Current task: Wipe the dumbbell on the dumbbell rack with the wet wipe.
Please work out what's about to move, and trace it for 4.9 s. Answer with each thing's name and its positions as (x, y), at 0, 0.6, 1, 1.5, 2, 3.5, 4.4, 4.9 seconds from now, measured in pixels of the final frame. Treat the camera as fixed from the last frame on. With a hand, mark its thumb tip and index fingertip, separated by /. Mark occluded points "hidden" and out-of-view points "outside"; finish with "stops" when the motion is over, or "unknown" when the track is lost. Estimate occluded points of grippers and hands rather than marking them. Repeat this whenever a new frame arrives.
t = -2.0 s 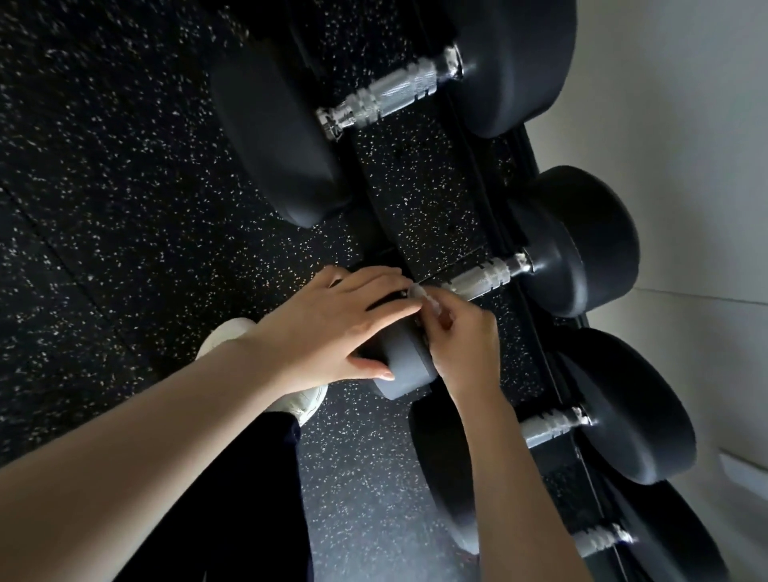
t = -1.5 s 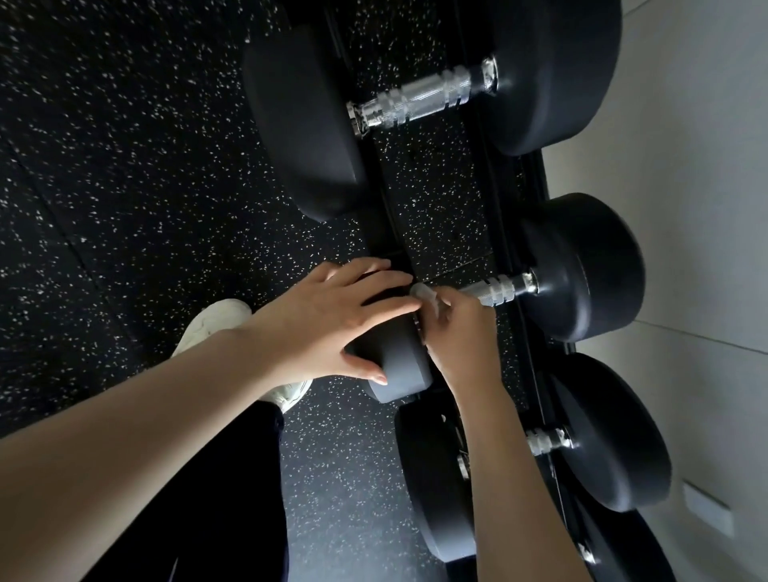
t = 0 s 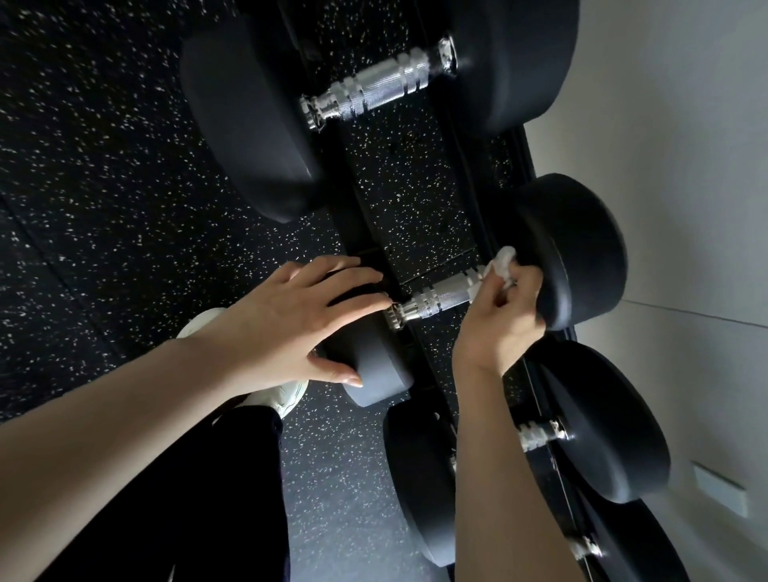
white wet wipe: (503, 263) (519, 250) (456, 129) (447, 55) (404, 56) (431, 85) (441, 90) (405, 109)
left hand: (362, 372)/(385, 294) (373, 324)/(380, 233) (288, 185)/(311, 103) (260, 132)/(289, 95) (260, 132)/(290, 88) (263, 137)/(297, 84) stops
right hand: (504, 268)/(501, 276) (520, 254)/(523, 255) (459, 133)/(468, 122) (446, 71)/(460, 53) (401, 59)/(408, 48) (419, 96)/(437, 81) (432, 83)/(438, 87) (397, 99)/(400, 101)

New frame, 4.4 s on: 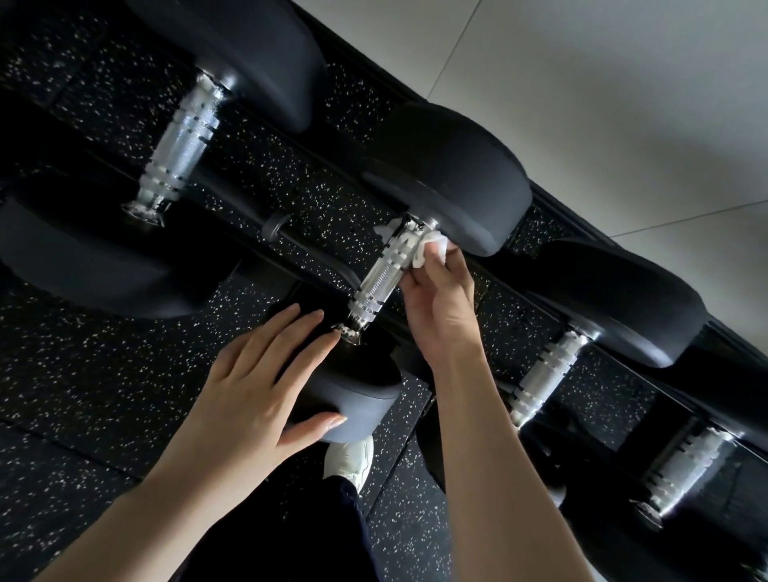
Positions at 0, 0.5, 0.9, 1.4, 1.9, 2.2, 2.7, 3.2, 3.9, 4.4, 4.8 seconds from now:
white wet wipe: (427, 246) (405, 269) (376, 323) (372, 327) (347, 322) (335, 304) (347, 284) (387, 222) (409, 230) (400, 239) (269, 187)
left hand: (337, 406)/(329, 336) (338, 411)/(331, 335) (337, 409)/(329, 336) (333, 411)/(321, 331) (318, 401)/(308, 320) (313, 402)/(300, 311) (315, 400)/(301, 316) (315, 400)/(301, 315) (317, 403)/(303, 314) (300, 387)/(277, 293) (137, 295)/(116, 207)
right hand: (417, 246)/(423, 244) (399, 276)/(394, 259) (369, 333)/(375, 324) (354, 332)/(370, 333) (342, 322)/(339, 316) (317, 304)/(335, 301) (333, 283)/(350, 282) (378, 219)/(390, 221) (410, 226)/(420, 242) (404, 239)/(409, 249) (276, 186)/(286, 184)

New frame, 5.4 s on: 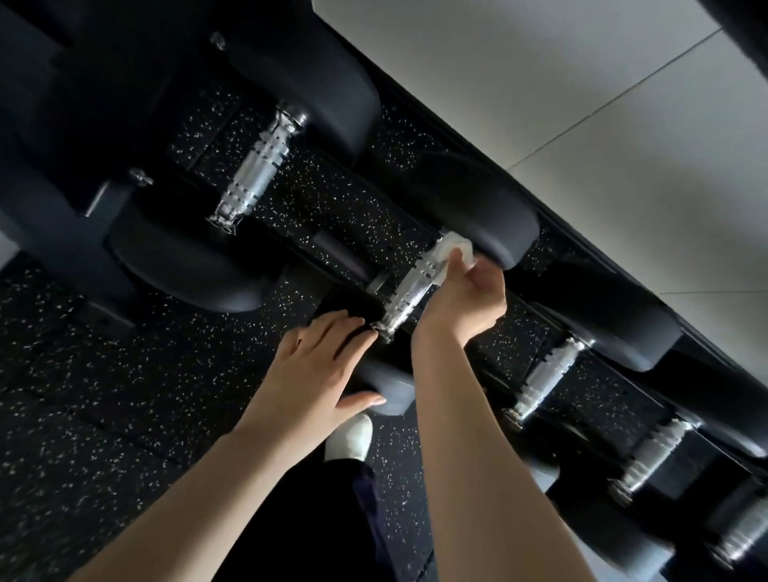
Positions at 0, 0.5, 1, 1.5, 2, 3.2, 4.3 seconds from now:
white wet wipe: (452, 252) (420, 268) (390, 325) (404, 322) (417, 315) (449, 253) (448, 263)
right hand: (459, 253)/(465, 253) (425, 277)/(429, 269) (393, 332)/(399, 328) (400, 333)/(410, 325) (416, 313)/(424, 310) (441, 260)/(432, 255) (458, 255)/(427, 252)

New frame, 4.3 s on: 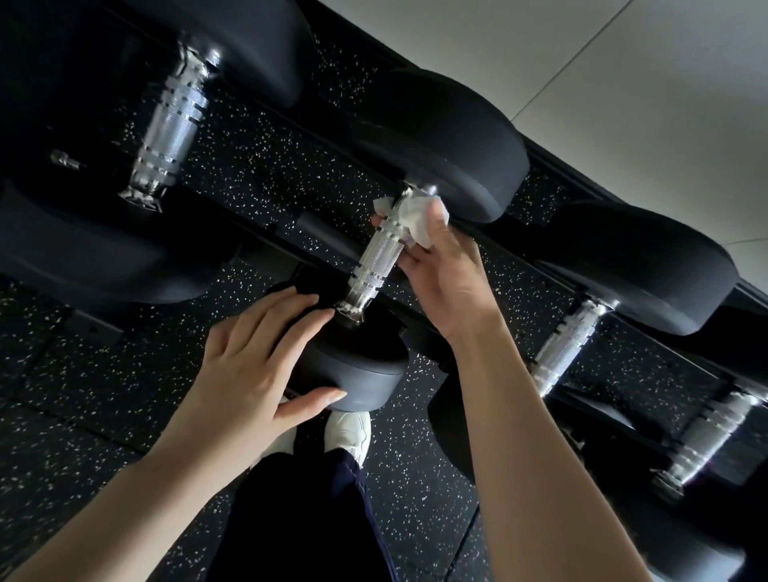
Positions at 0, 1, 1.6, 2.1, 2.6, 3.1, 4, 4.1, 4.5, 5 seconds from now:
white wet wipe: (416, 220) (377, 302) (373, 306) (343, 290) (337, 279) (337, 279) (385, 190) (393, 195) (407, 207) (282, 202)
left hand: (345, 376)/(323, 316) (338, 386)/(326, 314) (337, 382)/(325, 313) (333, 382)/(328, 311) (330, 383)/(298, 293) (330, 380)/(300, 295) (330, 384)/(302, 296) (330, 383)/(302, 297) (333, 388)/(303, 297) (193, 314)/(171, 233)
right hand: (426, 207)/(391, 209) (361, 313)/(358, 310) (373, 317)/(376, 311) (332, 288)/(349, 279) (324, 277)/(333, 270) (327, 288)/(339, 278) (380, 183)/(393, 189) (389, 194)/(403, 197) (406, 204)/(417, 205) (287, 201)/(291, 194)

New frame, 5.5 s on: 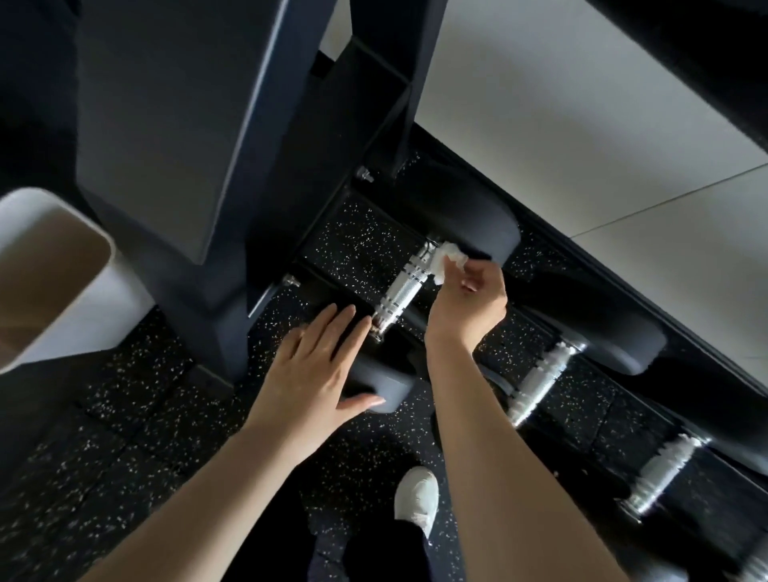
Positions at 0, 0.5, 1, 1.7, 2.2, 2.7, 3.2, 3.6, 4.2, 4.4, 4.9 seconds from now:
white wet wipe: (446, 260) (431, 260) (383, 322) (414, 304) (446, 265) (443, 267) (411, 303) (401, 325) (400, 327) (398, 332) (381, 320)
left hand: (378, 391)/(356, 323) (379, 391)/(360, 329) (376, 393)/(363, 325) (378, 393)/(363, 329) (378, 393)/(364, 328) (379, 393)/(367, 333) (377, 395)/(362, 334) (378, 393)/(362, 335) (378, 394)/(364, 332) (380, 394)/(364, 334) (369, 388)/(342, 310)
right hand: (451, 260)/(457, 263) (435, 265)/(440, 256) (389, 335)/(387, 322) (407, 311)/(416, 299) (439, 271)/(445, 265) (430, 272)/(435, 265) (400, 315)/(411, 306) (390, 340)/(403, 330) (386, 338)/(402, 333) (379, 341)/(394, 337) (376, 326)/(373, 319)

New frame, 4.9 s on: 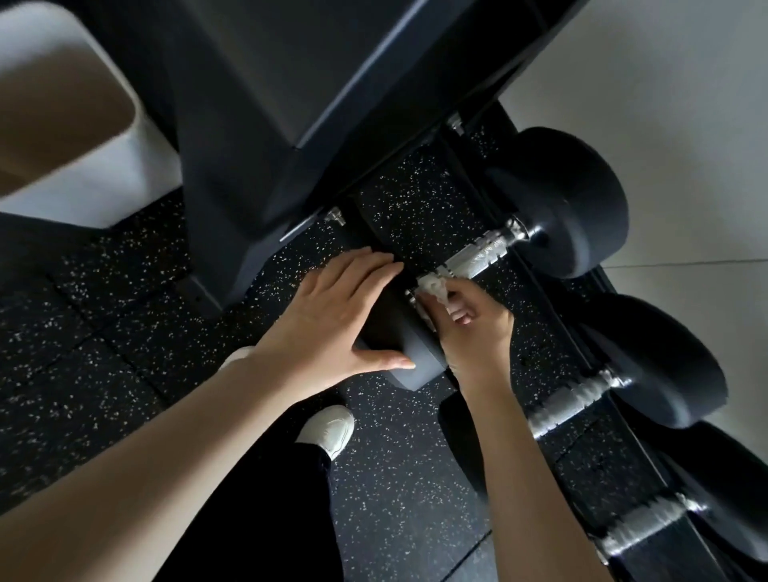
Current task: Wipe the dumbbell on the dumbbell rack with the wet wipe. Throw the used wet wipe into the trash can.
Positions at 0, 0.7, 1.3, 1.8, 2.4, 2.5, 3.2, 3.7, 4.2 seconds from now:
white wet wipe: (434, 289) (421, 266) (453, 242) (499, 212) (511, 253) (515, 269) outside hidden hidden
left hand: (412, 360)/(398, 265) (409, 353)/(395, 264) (409, 350)/(395, 263) (411, 352)/(397, 269) (412, 359)/(393, 272) (411, 358)/(389, 275) (189, 560)/(159, 314) unknown
right hand: (425, 294)/(426, 286) (412, 262)/(426, 263) (446, 241)/(452, 237) (497, 198)/(495, 210) (517, 243)/(522, 262) (521, 256)/(528, 272) outside unknown

